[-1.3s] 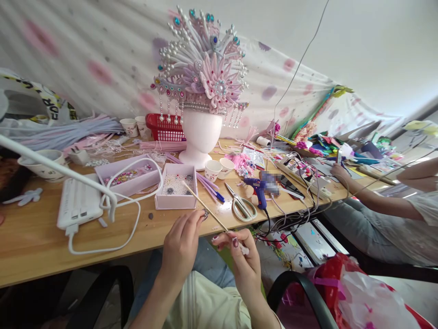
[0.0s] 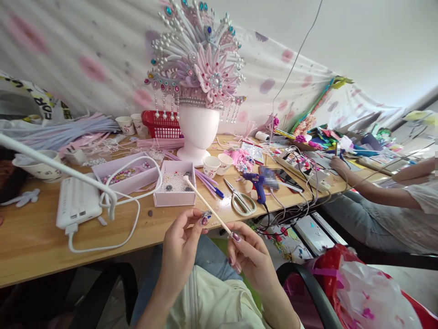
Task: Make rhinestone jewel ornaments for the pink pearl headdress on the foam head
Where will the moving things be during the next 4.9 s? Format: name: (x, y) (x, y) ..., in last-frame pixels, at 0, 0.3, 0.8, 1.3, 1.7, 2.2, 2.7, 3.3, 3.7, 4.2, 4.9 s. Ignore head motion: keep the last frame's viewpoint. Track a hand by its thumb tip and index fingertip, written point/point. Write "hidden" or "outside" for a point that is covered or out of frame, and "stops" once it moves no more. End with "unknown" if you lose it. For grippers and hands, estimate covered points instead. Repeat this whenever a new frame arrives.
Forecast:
wooden pick-up stick with white tip: (209, 207) (208, 208) (206, 208) (205, 207) (202, 211) (213, 207) (206, 213) (206, 217) (212, 215) (207, 212) (222, 200)
blue rhinestone ornament: (207, 216) (208, 217) (207, 216) (206, 215) (207, 214) (207, 223) (208, 226) (208, 232) (213, 231) stops
left hand: (203, 216)/(204, 215) (202, 220)/(205, 219) (200, 221)/(205, 219) (199, 220)/(204, 218) (200, 220)/(206, 218) (208, 220)/(204, 218) (206, 223)/(207, 220) (210, 229)/(208, 228) (214, 228)/(211, 224) (211, 224)/(208, 220) (212, 229)/(210, 225)
right hand: (234, 234)/(224, 229) (233, 235)/(227, 235) (229, 234)/(221, 240) (228, 231)/(218, 237) (230, 227)/(222, 242) (234, 226)/(233, 250) (228, 231)/(229, 257) (224, 232)/(230, 259) (226, 227)/(234, 257) (227, 226)/(224, 248) (230, 223)/(222, 235)

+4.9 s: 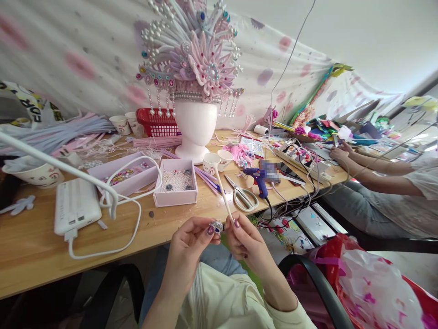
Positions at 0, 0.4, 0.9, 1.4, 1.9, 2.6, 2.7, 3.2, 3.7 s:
wooden pick-up stick with white tip: (224, 197) (208, 208) (202, 208) (198, 208) (193, 209) (197, 212) (199, 203) (215, 136) (207, 183)
blue rhinestone ornament: (217, 227) (215, 227) (211, 224) (209, 227) (215, 232) (215, 232) (218, 232) (200, 219) (196, 219)
left hand: (216, 228)/(213, 223) (214, 226)/(212, 224) (214, 224)/(209, 224) (213, 225)/(208, 224) (217, 233)/(214, 230) (217, 232)/(215, 228) (218, 232)/(215, 227) (202, 218)/(197, 214) (197, 216)/(194, 215)
right hand: (234, 221)/(226, 233) (226, 233)/(219, 243) (226, 234)/(215, 233) (226, 235)/(216, 236) (230, 234)/(218, 228) (229, 231)/(218, 230) (230, 225)/(220, 223) (244, 158)/(237, 162) (212, 184)/(212, 189)

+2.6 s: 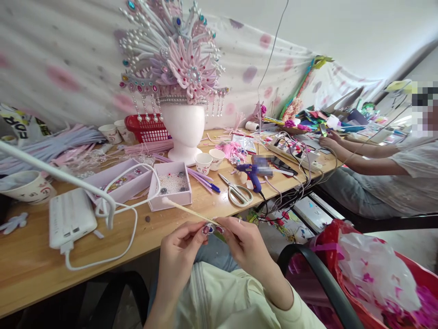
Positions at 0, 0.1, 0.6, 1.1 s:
wooden pick-up stick with white tip: (191, 212) (193, 203) (201, 137) (201, 183)
blue rhinestone ornament: (209, 228) (212, 229) (194, 218) (190, 219)
left hand: (211, 229)/(210, 225) (212, 229)/(210, 224) (195, 216)/(191, 213) (190, 216)/(189, 215)
right hand: (224, 227)/(213, 227) (224, 221)/(215, 220) (230, 155)/(225, 159) (206, 184)/(206, 188)

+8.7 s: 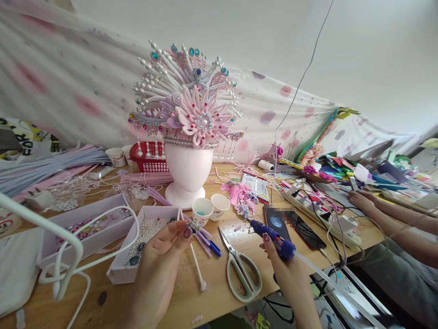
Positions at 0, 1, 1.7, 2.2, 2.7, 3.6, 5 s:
blue rhinestone ornament: (194, 226) (204, 219) (186, 168) (181, 153) (178, 154) (179, 172) (181, 177)
blue hot glue gun: (275, 240) (258, 240) stops
left hand: (192, 228)/(184, 223) (208, 225)/(194, 215) (190, 173)/(181, 169) (185, 156)/(176, 155) (185, 154)/(175, 154) (181, 176)/(173, 169) (181, 183)/(176, 175)
right hand: (262, 236)/(259, 246) (283, 272)/(279, 261) unknown

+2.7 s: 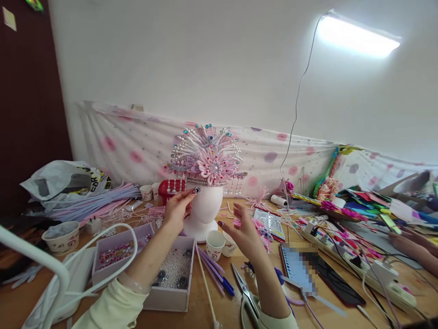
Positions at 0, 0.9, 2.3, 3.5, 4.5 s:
blue rhinestone ornament: (196, 190) (197, 203) (198, 207) (199, 209) (201, 210)
left hand: (202, 190)/(195, 190) (198, 206)/(192, 201) (198, 213)/(194, 206) (198, 213)/(195, 208) (200, 219)/(197, 209)
right hand: (221, 220)/(231, 204) outside (317, 263)/(301, 266) (320, 264)/(305, 264) (320, 270)/(305, 278)

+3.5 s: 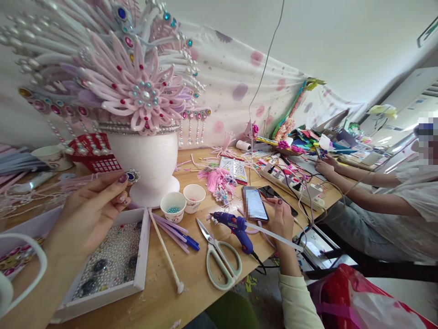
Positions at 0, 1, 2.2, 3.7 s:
blue rhinestone ornament: (131, 176) (136, 178) (137, 179) (139, 182)
left hand: (131, 184)/(123, 176) (135, 194)/(129, 178) (134, 191)/(127, 178) (138, 189)/(130, 182)
right hand: (280, 201)/(265, 201) (279, 206)/(264, 212) (280, 204)/(266, 202) (277, 204)/(270, 197)

